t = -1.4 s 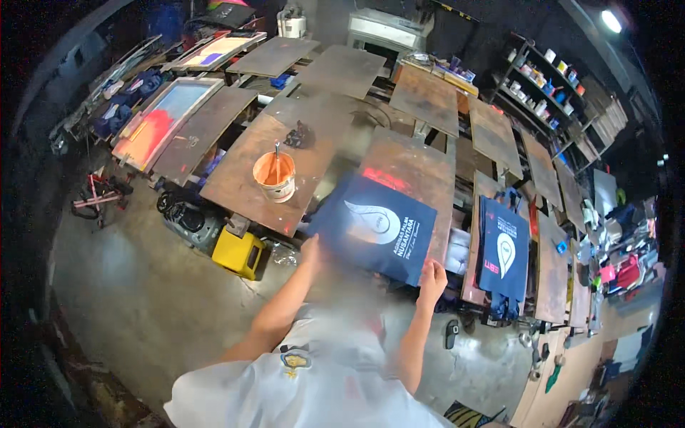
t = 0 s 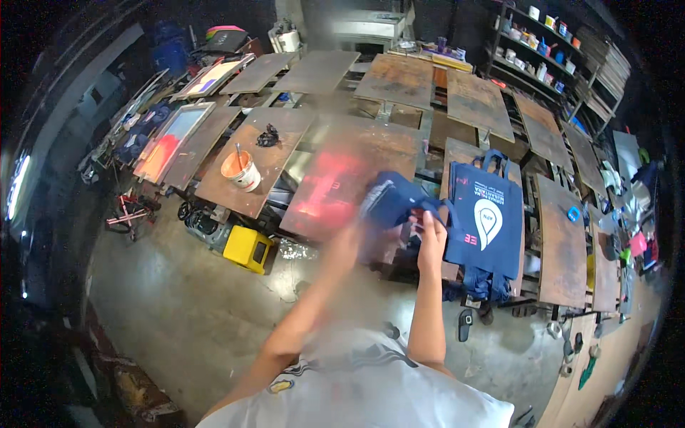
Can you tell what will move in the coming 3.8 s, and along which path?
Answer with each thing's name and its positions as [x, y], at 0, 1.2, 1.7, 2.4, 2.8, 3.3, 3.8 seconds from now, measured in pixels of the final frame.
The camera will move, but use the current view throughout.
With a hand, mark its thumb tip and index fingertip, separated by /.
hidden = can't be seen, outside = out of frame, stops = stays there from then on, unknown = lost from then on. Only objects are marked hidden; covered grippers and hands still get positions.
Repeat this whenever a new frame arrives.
navy printed tote bag: [394, 212] [265, 261] [190, 307] [161, 298] [142, 254] [138, 243] [122, 235]
left hand: [359, 234]/[358, 227] [205, 253]/[213, 246] [155, 320]/[157, 315] [143, 314]/[145, 307] [123, 271]/[126, 269] [121, 260]/[122, 257] [107, 247]/[108, 244]
right hand: [425, 214]/[417, 212] [325, 218]/[315, 225] [210, 256]/[207, 248] [177, 264]/[175, 252] [156, 228]/[159, 224] [153, 219]/[154, 217] [137, 208]/[140, 205]

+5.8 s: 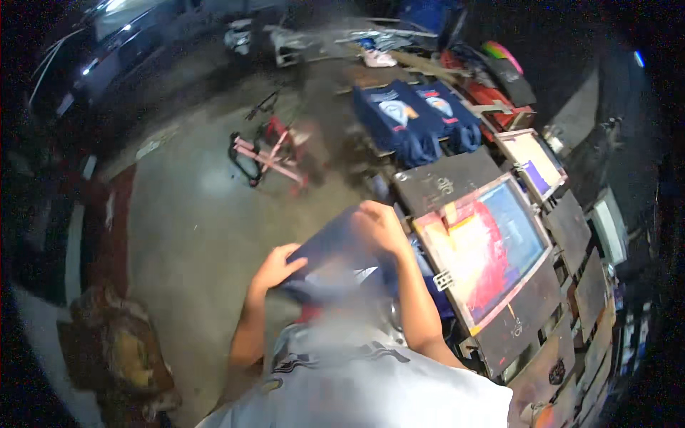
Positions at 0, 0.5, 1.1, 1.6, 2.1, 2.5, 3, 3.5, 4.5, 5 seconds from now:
navy printed tote bag: [337, 260] [353, 175] [390, 135] [432, 93] [427, 71] [402, 106] [400, 107] [400, 112] [399, 122] [397, 122]
left hand: [307, 261]/[308, 255] [284, 202]/[287, 200] [341, 99]/[344, 102] [402, 57]/[404, 60] [384, 57]/[387, 57] [363, 89]/[364, 90] [359, 89]/[359, 89] [381, 119]/[387, 112] stops
right hand: [358, 218]/[360, 216] [412, 147]/[413, 147] [455, 121]/[454, 124] [490, 96]/[495, 105] [460, 105]/[461, 107] [405, 141]/[409, 145] [395, 140]/[400, 140] [417, 130]/[426, 134] [420, 150]/[431, 157] [422, 150]/[434, 157]

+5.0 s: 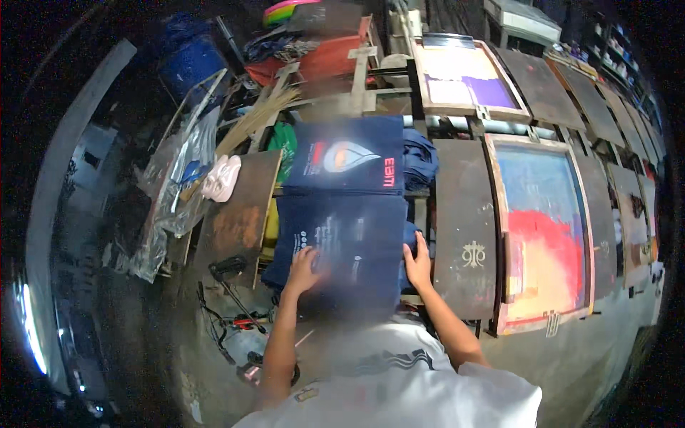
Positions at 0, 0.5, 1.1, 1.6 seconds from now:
left hand: [323, 268]/[314, 250] [295, 247]/[276, 233] [295, 248]/[281, 234] [338, 253]/[322, 228]
right hand: [405, 246]/[418, 231] [403, 252]/[411, 254] [394, 254]/[409, 250] [385, 240]/[401, 229]

